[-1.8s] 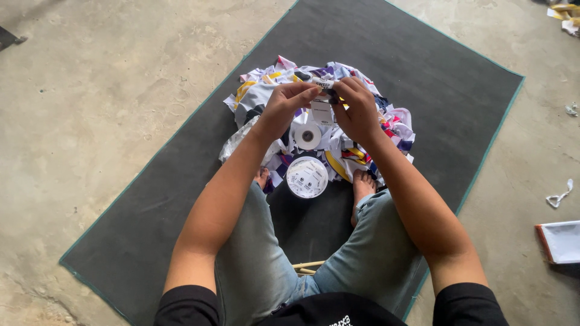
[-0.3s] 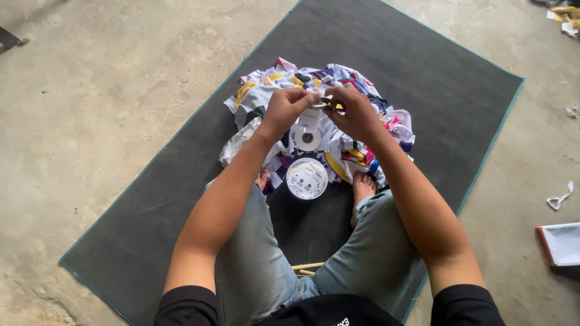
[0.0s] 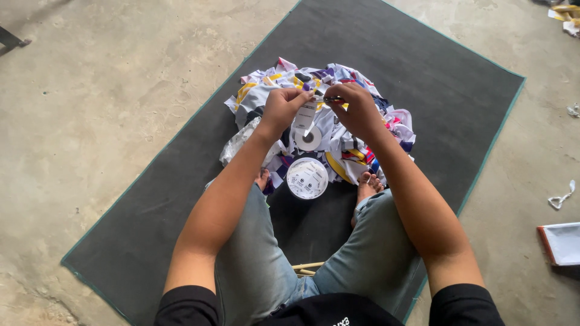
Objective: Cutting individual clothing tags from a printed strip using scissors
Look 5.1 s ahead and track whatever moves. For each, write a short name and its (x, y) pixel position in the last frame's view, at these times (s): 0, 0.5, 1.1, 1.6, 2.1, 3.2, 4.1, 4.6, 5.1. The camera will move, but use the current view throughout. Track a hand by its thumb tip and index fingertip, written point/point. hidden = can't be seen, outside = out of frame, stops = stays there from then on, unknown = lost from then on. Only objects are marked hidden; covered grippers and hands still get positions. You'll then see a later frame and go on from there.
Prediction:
black thread snips: (333, 100) (339, 82) (334, 82) (329, 87) (350, 88) (341, 97) stops
white printed tag strip: (306, 112) (309, 113) (306, 111) (312, 108) (308, 98) (323, 112) stops
left hand: (312, 91)/(315, 96) (311, 89)/(315, 91) (310, 86)/(313, 88) (315, 85)/(319, 83) (314, 94)/(314, 73) (331, 114)/(334, 84) stops
right hand: (330, 103)/(324, 96) (337, 88)/(384, 51) (346, 87)/(343, 67) (344, 88)/(331, 80) (347, 89)/(349, 78) (342, 94)/(347, 98) (341, 97)/(343, 97) stops

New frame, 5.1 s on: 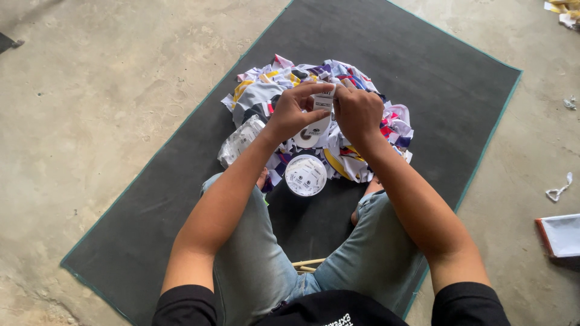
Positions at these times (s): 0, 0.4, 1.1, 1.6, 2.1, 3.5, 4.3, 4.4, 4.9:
black thread snips: (335, 97) hidden hidden hidden (334, 90) (333, 97) (365, 85) (364, 84) (352, 94)
white printed tag strip: (322, 109) (320, 108) (320, 109) (321, 107) (319, 99) (309, 95) (317, 99) stops
single white clothing tag: hidden hidden hidden hidden hidden (308, 122) (332, 95) (331, 95) (323, 109)
left hand: (331, 112)/(334, 82) (330, 111)/(333, 81) (329, 112)/(332, 82) (330, 112)/(333, 81) (326, 107)/(328, 77) (312, 90)/(314, 76) (327, 127)/(334, 117) (328, 127)/(332, 118) (316, 89)/(311, 107)
right hand: (336, 95)/(339, 95) (332, 94)/(337, 95) (333, 92)/(337, 97) (332, 91)/(336, 95) (335, 91)/(332, 87) (314, 106)/(310, 106) (340, 87)/(337, 84) (338, 88)/(336, 84) (325, 100)/(324, 100)

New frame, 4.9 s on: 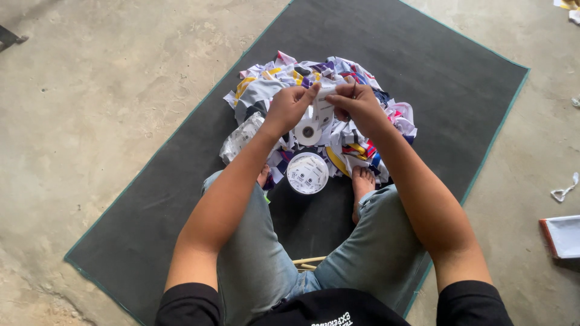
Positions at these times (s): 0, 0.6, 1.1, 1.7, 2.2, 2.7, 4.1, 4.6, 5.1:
black thread snips: (354, 91) (340, 98) (336, 127) (334, 163) (308, 167) (309, 186) hidden (345, 99) (341, 106)
white printed tag strip: (318, 93) (310, 93) (290, 92) (301, 93) (292, 111) (294, 115) (295, 114) (299, 104) (310, 111)
single white clothing tag: (325, 107) (316, 122) hidden hidden hidden (302, 172) stops
left hand: (318, 86)/(313, 104) (311, 86)/(311, 90) (292, 79)/(290, 82) (298, 98)/(295, 101) (296, 95)/(291, 101) (296, 96)/(295, 101) (301, 100)/(297, 104) (301, 90)/(296, 97) (313, 92)/(313, 95)
right hand: (327, 97)/(326, 97) (317, 111)/(321, 111) (335, 135)/(336, 129) (346, 166)/(345, 163) (318, 168)/(317, 164) (316, 185)/(314, 180) (311, 184)/(310, 181) (341, 104)/(340, 100) (337, 109)/(335, 101)

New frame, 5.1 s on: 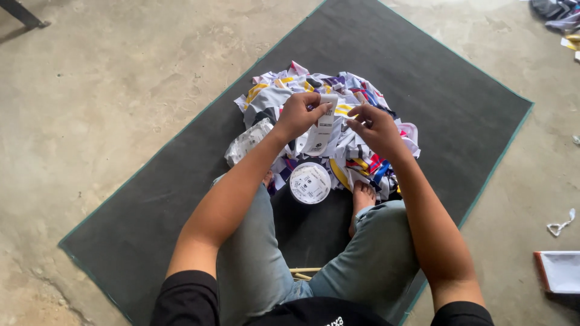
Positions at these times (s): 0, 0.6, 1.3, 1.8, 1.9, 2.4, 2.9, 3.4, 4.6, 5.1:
black thread snips: (353, 120) (352, 118) (347, 117) (353, 116) (354, 116) (358, 108) (352, 106) (365, 112) (361, 117) (361, 117)
white printed tag strip: (324, 122) (323, 114) (326, 107) (327, 119) stops
left hand: (328, 104)/(328, 108) (332, 104)/(333, 96) (333, 105)/(328, 86) (336, 119)/(343, 97) (336, 120)/(341, 100) (331, 114)/(336, 85) (330, 111)/(332, 81) (330, 112)/(333, 82) (331, 114)/(338, 84) (331, 114)/(337, 83)
right hand: (350, 123)/(348, 115) (350, 118)/(342, 109) (327, 122)/(330, 122) (334, 120)/(336, 122) (336, 119)/(338, 120) (345, 114)/(350, 102) (353, 108)/(350, 103) (360, 102)/(352, 100) (349, 109)/(353, 106) (349, 108)/(352, 104)

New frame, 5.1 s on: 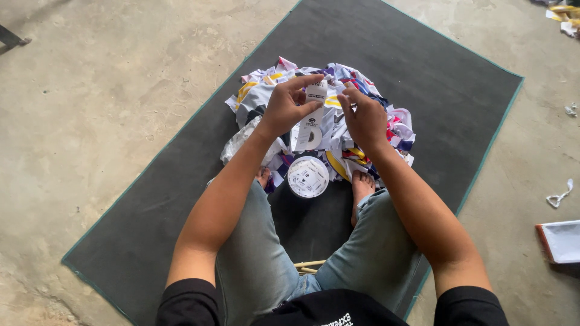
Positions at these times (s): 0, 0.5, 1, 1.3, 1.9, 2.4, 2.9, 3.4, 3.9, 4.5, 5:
black thread snips: (352, 104) (347, 111) (343, 102) (345, 102) (338, 105) (349, 84) (348, 80) (360, 78) (365, 79) (362, 84) (345, 92)
white printed tag strip: (314, 107) (313, 120) (323, 113) (318, 110) (311, 108) (308, 100) (309, 103) (320, 105) (319, 106) (327, 108) (330, 110)
left hand: (321, 104)/(324, 72) (323, 108)/(332, 94) (330, 115)/(332, 80) (325, 100)/(324, 73) (315, 91)/(316, 68) (308, 85)/(312, 64) (307, 88)/(314, 65) (326, 95)/(328, 68) (327, 97)/(328, 67) (334, 109)/(333, 69) (336, 110)/(336, 71)
right hand: (339, 97)/(341, 92) (341, 101)/(347, 112) (338, 106)/(344, 102) (343, 101)/(347, 99) (343, 103)/(339, 88) (346, 84)/(336, 73) (339, 81)/(341, 76) (354, 81)/(362, 59) (360, 74)/(368, 57) (351, 79)/(358, 84) (342, 86)/(349, 91)

